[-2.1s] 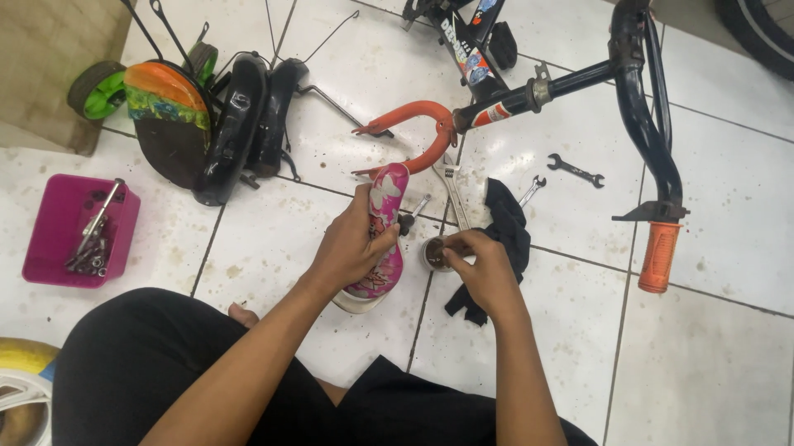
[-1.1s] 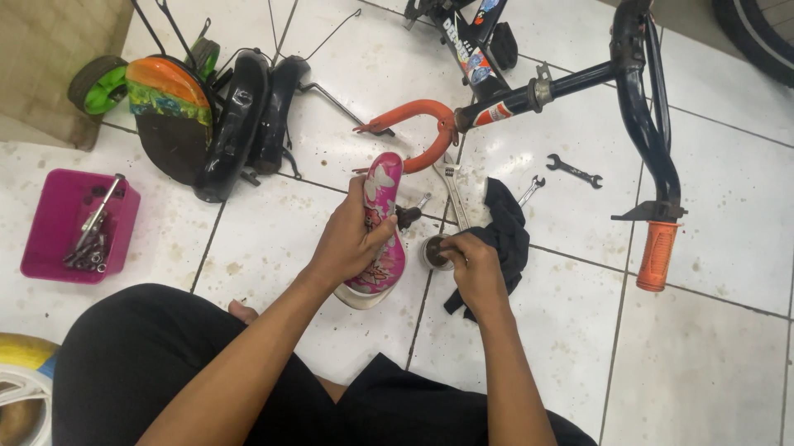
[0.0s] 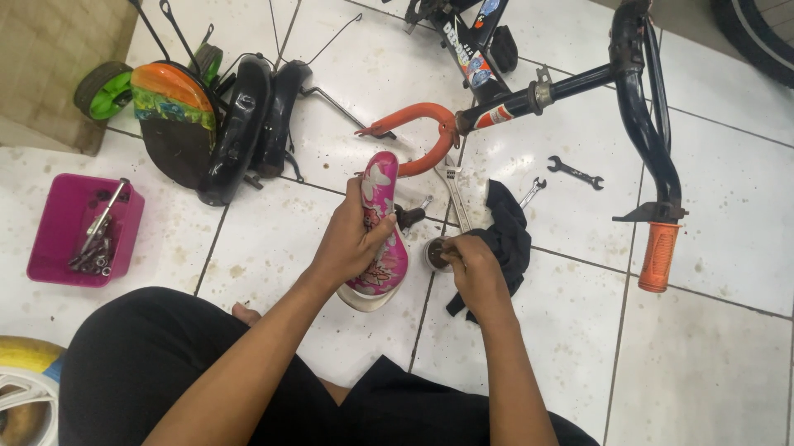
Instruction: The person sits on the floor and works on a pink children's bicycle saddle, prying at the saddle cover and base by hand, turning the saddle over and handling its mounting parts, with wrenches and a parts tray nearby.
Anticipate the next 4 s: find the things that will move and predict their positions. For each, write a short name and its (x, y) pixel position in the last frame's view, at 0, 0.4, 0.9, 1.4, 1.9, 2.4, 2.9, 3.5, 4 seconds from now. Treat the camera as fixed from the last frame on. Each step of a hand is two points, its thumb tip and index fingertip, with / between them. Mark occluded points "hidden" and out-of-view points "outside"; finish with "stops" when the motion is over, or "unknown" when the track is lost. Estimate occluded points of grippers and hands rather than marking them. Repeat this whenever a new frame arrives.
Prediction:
pink children's bicycle saddle: (378, 233) (377, 233) (378, 232) (377, 232) (381, 232) (379, 230) (378, 228) (387, 241) (391, 253)
small thin metal tool: (445, 251) (446, 250) (446, 250) (448, 251) (461, 256) (463, 254) (471, 236) (423, 235) (416, 205)
left hand: (395, 214)/(377, 185) (395, 214)/(377, 184) (395, 214)/(375, 183) (396, 214)/(376, 183) (397, 214)/(379, 183) (394, 209)/(377, 181) (387, 201)/(376, 181) (394, 209)/(400, 191) (400, 222)/(412, 203)
right hand: (448, 258)/(444, 248) (454, 249)/(443, 245) (453, 250)/(447, 248) (458, 249)/(452, 249) (451, 248)/(450, 243) (449, 244)/(452, 239) (467, 244)/(474, 231) (409, 239)/(411, 232) (419, 207)/(416, 202)

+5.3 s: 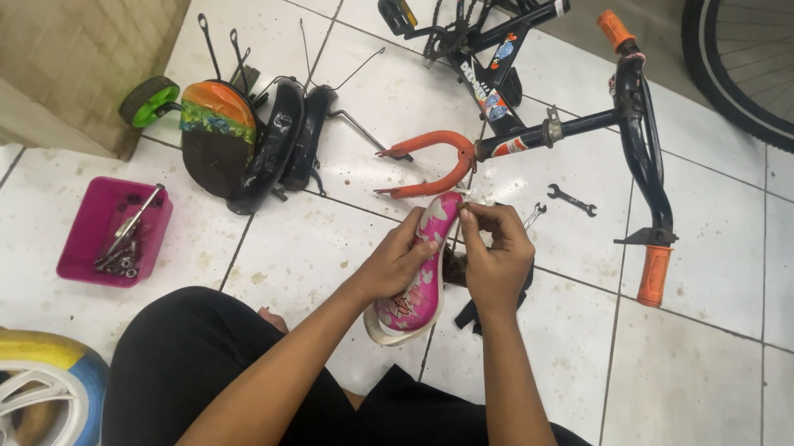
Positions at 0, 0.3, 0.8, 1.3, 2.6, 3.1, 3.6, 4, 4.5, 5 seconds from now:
pink children's bicycle saddle: (418, 273) (415, 268) (416, 267) (412, 262) (411, 259) (416, 261) (413, 258) stops
small thin metal tool: (465, 207) (447, 224) (453, 208) (436, 235) (436, 259) (442, 257) stops
left hand: (435, 244)/(441, 229) (432, 240)/(437, 226) (431, 239)/(436, 221) (427, 234)/(432, 220) (421, 230)/(426, 205) (425, 231)/(432, 213) (421, 225)/(429, 209) (421, 227)/(427, 203) stops
right hand: (465, 212)/(467, 207) (449, 224)/(453, 221) (453, 212)/(455, 207) (434, 237)/(435, 234) (437, 263)/(435, 259) (440, 263)/(441, 258) (439, 272)/(438, 266) (436, 272)/(433, 266) (437, 271)/(437, 266) (438, 268)/(441, 264)

